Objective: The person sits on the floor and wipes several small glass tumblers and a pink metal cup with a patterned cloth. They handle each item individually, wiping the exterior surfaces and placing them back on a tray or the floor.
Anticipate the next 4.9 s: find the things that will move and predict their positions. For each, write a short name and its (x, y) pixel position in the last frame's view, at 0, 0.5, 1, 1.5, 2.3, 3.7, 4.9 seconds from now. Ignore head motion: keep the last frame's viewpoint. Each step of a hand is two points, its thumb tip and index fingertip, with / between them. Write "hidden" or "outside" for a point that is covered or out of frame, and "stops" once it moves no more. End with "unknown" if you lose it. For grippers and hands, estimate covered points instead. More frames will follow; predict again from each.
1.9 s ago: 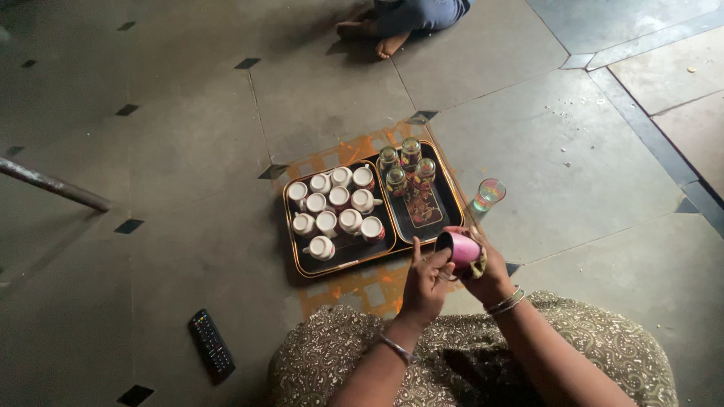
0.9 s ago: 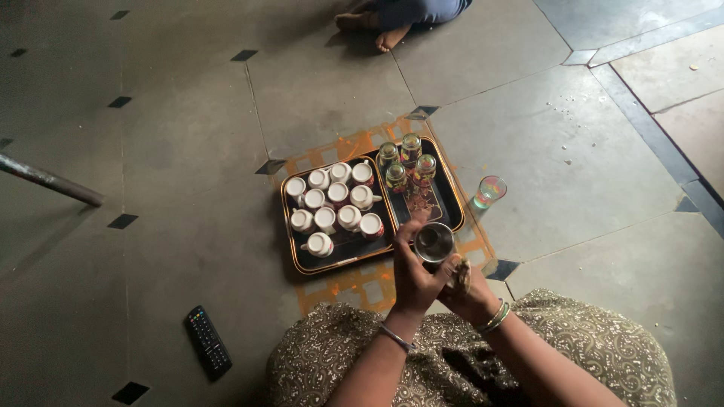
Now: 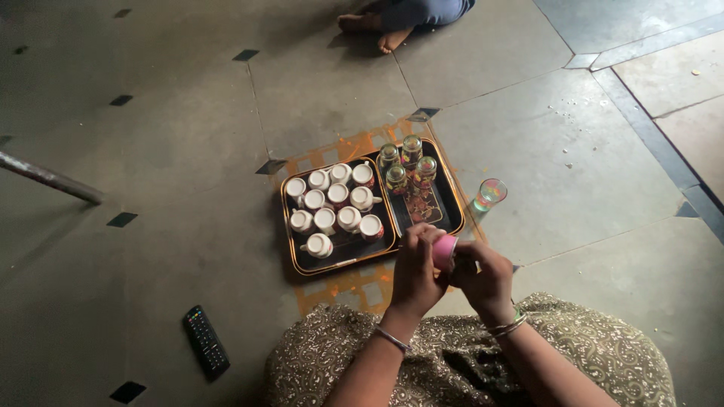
pink metal cup: (443, 250) (445, 252) (440, 247) (449, 243) stops
patterned cloth: (459, 262) (460, 265) (461, 270) (470, 263) (475, 267) (478, 260) (470, 264)
left hand: (455, 266)/(440, 231) (445, 272)/(444, 222) (451, 264)/(436, 217) (444, 250)/(431, 216) (428, 240)/(438, 227) (449, 251)/(442, 215) (452, 251)/(436, 224)
right hand: (449, 264)/(458, 249) (452, 264)/(463, 257) (451, 260)/(464, 256) (464, 249)/(468, 244) (465, 259)/(473, 254) (470, 244)/(475, 241) (463, 251)/(470, 244)

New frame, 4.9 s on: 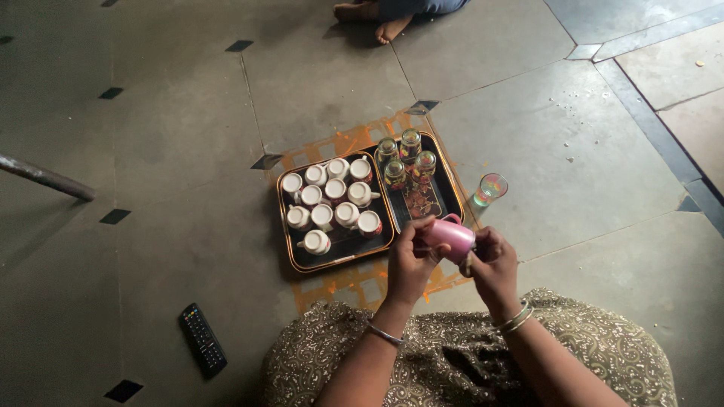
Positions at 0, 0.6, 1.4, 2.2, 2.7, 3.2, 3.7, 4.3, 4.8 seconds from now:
patterned cloth: (468, 260) (472, 251) (484, 257) (475, 257) stops
left hand: (450, 247)/(434, 219) (445, 244)/(435, 231) (443, 252)/(437, 220) (443, 245)/(432, 226) (444, 245)/(430, 226) (452, 254)/(436, 224) (441, 246)/(431, 221) (444, 243)/(432, 223) (432, 237)/(431, 223)

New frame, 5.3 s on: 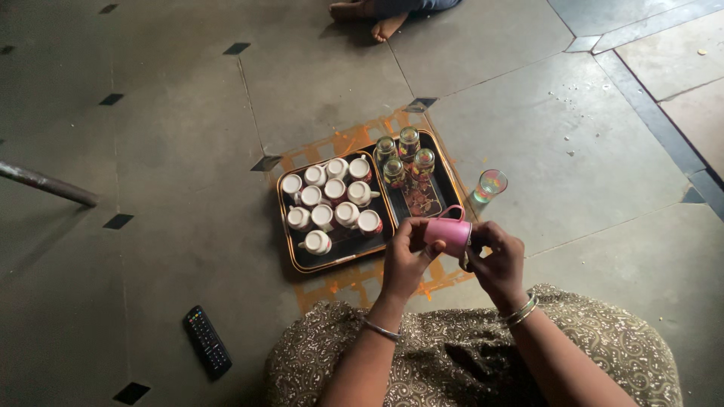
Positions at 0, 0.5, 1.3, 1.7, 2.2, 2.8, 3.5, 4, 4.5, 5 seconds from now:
pink metal cup: (448, 235) (448, 236) (418, 222) (433, 241) (437, 250) (462, 253) (467, 258) (458, 250) (467, 249) (443, 238)
patterned cloth: (467, 256) (468, 256) (476, 235) (458, 247) (506, 220) (478, 257) (469, 245) (476, 220) (461, 232) hidden
left hand: (447, 243)/(434, 220) (446, 243)/(435, 213) (415, 228)/(406, 218) (443, 244)/(435, 213) (430, 235)/(431, 244) (463, 266)/(463, 253) (469, 272)/(471, 261) (451, 255)/(451, 240) (458, 259)/(459, 245) (443, 249)/(446, 236)
right hand: (465, 243)/(470, 236) (465, 244)/(471, 236) (485, 242)/(497, 216) (459, 258)/(453, 231) (501, 216)/(505, 200) (468, 229)/(458, 228) (468, 225)/(463, 237) (470, 230)/(475, 206) (468, 223)/(459, 221) (458, 244)/(447, 225)

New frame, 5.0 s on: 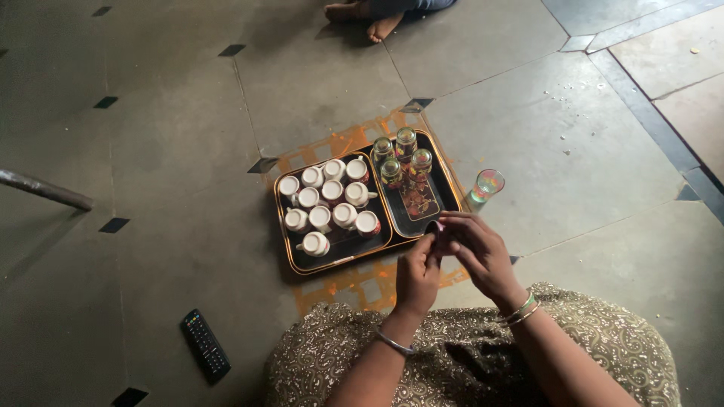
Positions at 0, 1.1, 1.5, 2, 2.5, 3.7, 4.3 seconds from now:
pink metal cup: (443, 237) (449, 239) (451, 242) (461, 247) (437, 242) (435, 246) (488, 235)
patterned cloth: hidden (479, 228) (456, 225) (456, 224) (444, 232) (445, 235) (577, 204)
left hand: (443, 249)/(446, 236) (443, 246)/(445, 232) (449, 255)/(451, 239) (452, 255)/(455, 240) (434, 248)/(439, 231) (438, 251)/(441, 235) (491, 247)/(491, 245)
right hand: (459, 243)/(448, 224) (489, 219)/(487, 211) (459, 237)/(461, 219) (487, 224)/(452, 218) (439, 262)/(447, 231) (437, 258)/(437, 230) (595, 196)/(578, 184)

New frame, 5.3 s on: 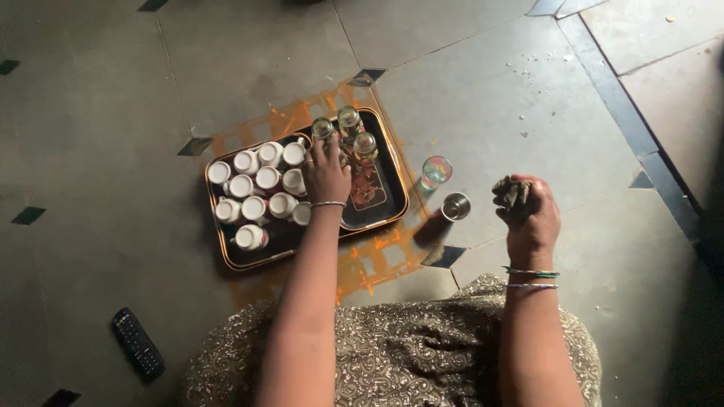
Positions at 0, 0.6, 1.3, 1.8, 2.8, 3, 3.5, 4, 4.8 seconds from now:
patterned cloth: (512, 198) (500, 205) (396, 222) (408, 238) (428, 239) (424, 238) (426, 235) (425, 240) (421, 241)
floral glass tumbler: (334, 156) (359, 168) (364, 234) (379, 236) (389, 233) stops
left hand: (349, 166)/(335, 134) (369, 172)/(349, 155) (354, 214)/(371, 200) (371, 216)/(377, 195) (377, 224)/(385, 192) (375, 222)/(381, 191) (379, 227)/(379, 193) (372, 227)/(377, 194) (376, 220)/(393, 202)
right hand: (537, 182)/(519, 177) (514, 184)/(495, 190) (404, 245)/(401, 232) (404, 239)/(407, 236) (418, 243)/(427, 243) (417, 243)/(426, 238) (421, 240)/(430, 236) (416, 242)/(425, 242) (416, 249)/(421, 251)

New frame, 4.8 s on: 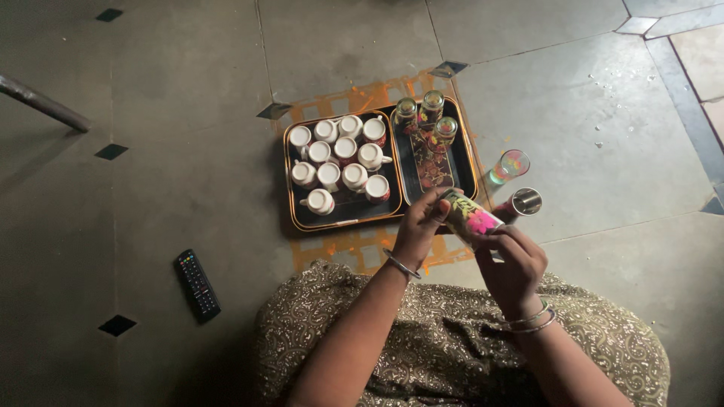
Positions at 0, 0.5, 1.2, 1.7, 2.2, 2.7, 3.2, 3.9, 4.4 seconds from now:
patterned cloth: (489, 232) (489, 231) (492, 226) (489, 232) (463, 219) (467, 229) (491, 222) (488, 222) (466, 218)
floral glass tumbler: (469, 218) (467, 218) (470, 214) (468, 219) (442, 206) (452, 211) (451, 238) (464, 228) (457, 227)
left hand: (447, 203)/(460, 189) (445, 204)/(457, 188) (445, 211)/(453, 188) (454, 220)/(456, 186) (423, 198)/(423, 184) (442, 215)/(433, 188) (473, 242)/(462, 212) (464, 224)/(454, 226) (455, 216)/(448, 223)
right hand: (482, 240)/(489, 241) (480, 239)/(488, 240) (487, 227)/(497, 226) (492, 234)/(499, 231) (475, 234)/(468, 216) (451, 246)/(460, 209) (483, 234)/(491, 221) (490, 220)/(480, 202) (442, 255)/(472, 195)

